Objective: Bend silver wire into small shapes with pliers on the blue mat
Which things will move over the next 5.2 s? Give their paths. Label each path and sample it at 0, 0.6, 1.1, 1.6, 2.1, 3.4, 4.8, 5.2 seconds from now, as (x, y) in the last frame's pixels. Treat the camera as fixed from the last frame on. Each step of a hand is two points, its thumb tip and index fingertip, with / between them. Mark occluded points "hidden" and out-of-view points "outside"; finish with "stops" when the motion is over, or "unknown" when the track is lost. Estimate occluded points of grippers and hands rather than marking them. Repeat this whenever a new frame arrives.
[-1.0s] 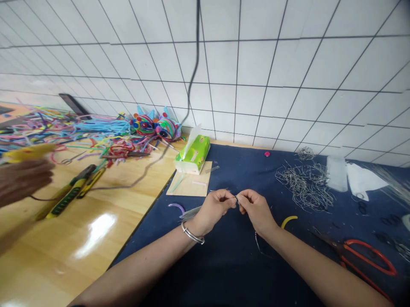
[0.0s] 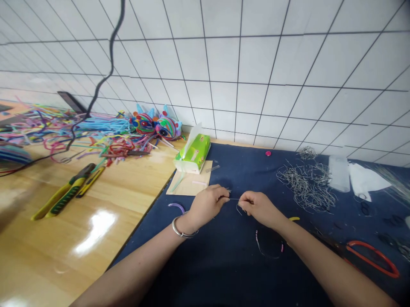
thin silver wire piece: (234, 200) (235, 198) (237, 199) (238, 198) (238, 196) (237, 199) (240, 203) (240, 208)
left hand: (228, 197)/(230, 198) (228, 196)/(229, 199) (233, 204)/(233, 206) (231, 202)/(232, 204) (235, 197)/(235, 201) (237, 200)/(236, 202) (227, 191)/(229, 194) (218, 190)/(221, 190)
right hand: (243, 203)/(242, 207) (244, 199)/(240, 198) (245, 200)/(241, 205) (245, 199)/(241, 204) (243, 197)/(239, 197) (241, 199)/(239, 199) (244, 200)/(243, 202) (245, 200)/(240, 204)

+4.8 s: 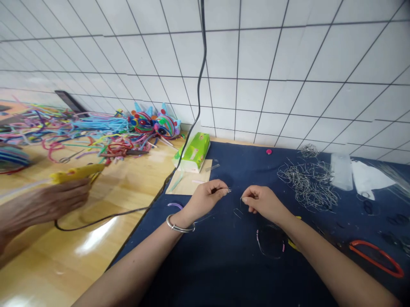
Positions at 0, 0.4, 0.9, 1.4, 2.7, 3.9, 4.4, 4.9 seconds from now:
thin silver wire piece: hidden hidden (223, 190) (234, 190) (237, 197) stops
left hand: (227, 190)/(229, 193) (218, 189)/(221, 190) (217, 187)/(219, 189) (224, 191)/(225, 194) (231, 199)/(236, 202) (235, 199)/(235, 201) stops
right hand: (244, 200)/(244, 202) (245, 200)/(240, 204) (244, 200)/(241, 204) (246, 195)/(240, 190) (244, 199)/(242, 203) (241, 200)/(239, 200) (242, 199)/(239, 199) (242, 197)/(240, 197)

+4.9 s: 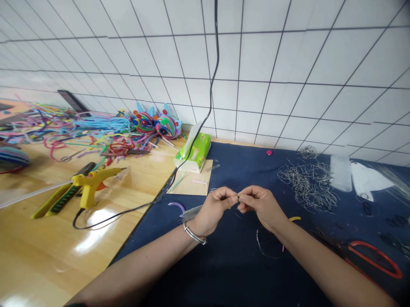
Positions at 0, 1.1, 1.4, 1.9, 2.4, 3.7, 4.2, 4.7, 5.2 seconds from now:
thin silver wire piece: (238, 199) (238, 201) (239, 200) (243, 202) (242, 207) hidden hidden hidden hidden
left hand: (238, 198)/(237, 200) (237, 202)/(237, 202) (239, 201)/(237, 203) (240, 204)/(240, 203) (220, 191)/(224, 192) (231, 198)/(234, 199) (228, 199)/(232, 198) (230, 197)/(232, 201) (236, 199)/(235, 202)
right hand: (242, 196)/(240, 196) (241, 196)/(239, 197) (242, 196)/(240, 197) (245, 195)/(243, 196) (246, 201)/(241, 204) (241, 200)/(237, 200) stops

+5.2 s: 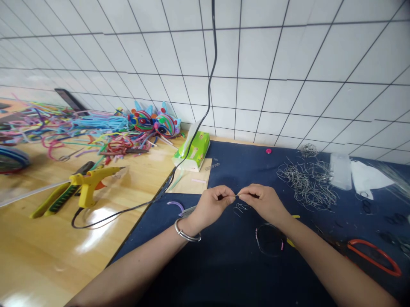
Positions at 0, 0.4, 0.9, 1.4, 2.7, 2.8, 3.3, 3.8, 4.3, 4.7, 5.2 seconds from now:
thin silver wire piece: (236, 196) (237, 199) (238, 200) (237, 198) (240, 202) (239, 202) (238, 199) (238, 201) (241, 201) (240, 206) (240, 205)
left hand: (234, 198)/(234, 200) (234, 199)/(235, 203) (237, 197)/(236, 200) (237, 196)/(236, 200) (240, 201)/(238, 205) (241, 201)/(238, 205) (238, 197)/(235, 200) (238, 199)/(236, 202) (239, 199)/(240, 202) (218, 188)/(221, 190) (215, 187)/(216, 190)
right hand: (243, 196)/(239, 198) (242, 200)/(240, 201) (241, 197)/(241, 197) (239, 195)/(240, 198) (241, 196)/(242, 200) (241, 196)/(241, 199) (241, 196)/(239, 197) (240, 196)/(240, 199) (244, 195)/(243, 197) (245, 202)/(243, 208) (243, 199)/(241, 204)

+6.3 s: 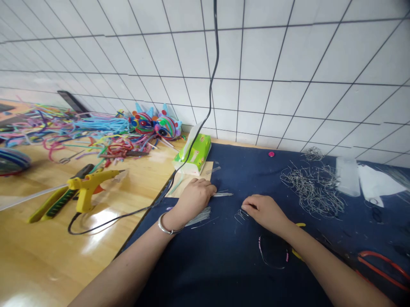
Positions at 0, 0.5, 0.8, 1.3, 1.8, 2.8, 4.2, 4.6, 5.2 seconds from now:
thin silver wire piece: hidden (222, 189) (235, 198) (235, 206) (239, 203) (241, 208) (241, 207) (239, 209) (239, 210)
left hand: (214, 192)/(215, 194) (216, 189)/(217, 190) (226, 198)/(228, 201) (229, 208)/(233, 210) (235, 206)/(238, 211) (241, 206)/(240, 211) (242, 206)/(240, 209) (240, 206)/(239, 209) (237, 208)/(238, 214)
right hand: (245, 205)/(243, 210) (245, 206)/(243, 210) (246, 200)/(240, 196) (243, 208)/(241, 211) (246, 203)/(241, 204) (244, 201)/(242, 203) (244, 201)/(243, 204) (244, 203)/(242, 206) (242, 205)/(241, 208)

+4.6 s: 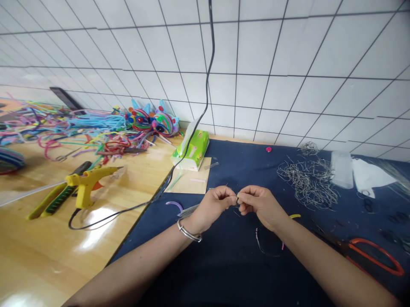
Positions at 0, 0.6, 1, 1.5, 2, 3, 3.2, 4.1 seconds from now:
thin silver wire piece: hidden hidden hidden hidden (224, 188) (233, 198) (234, 199) (236, 197)
left hand: (238, 198)/(237, 201) (235, 201)/(236, 206) (236, 202)/(237, 206) (237, 201)/(240, 204) (219, 189)/(220, 190) (230, 198)/(228, 199) (231, 200)/(230, 200) (230, 198)/(235, 202)

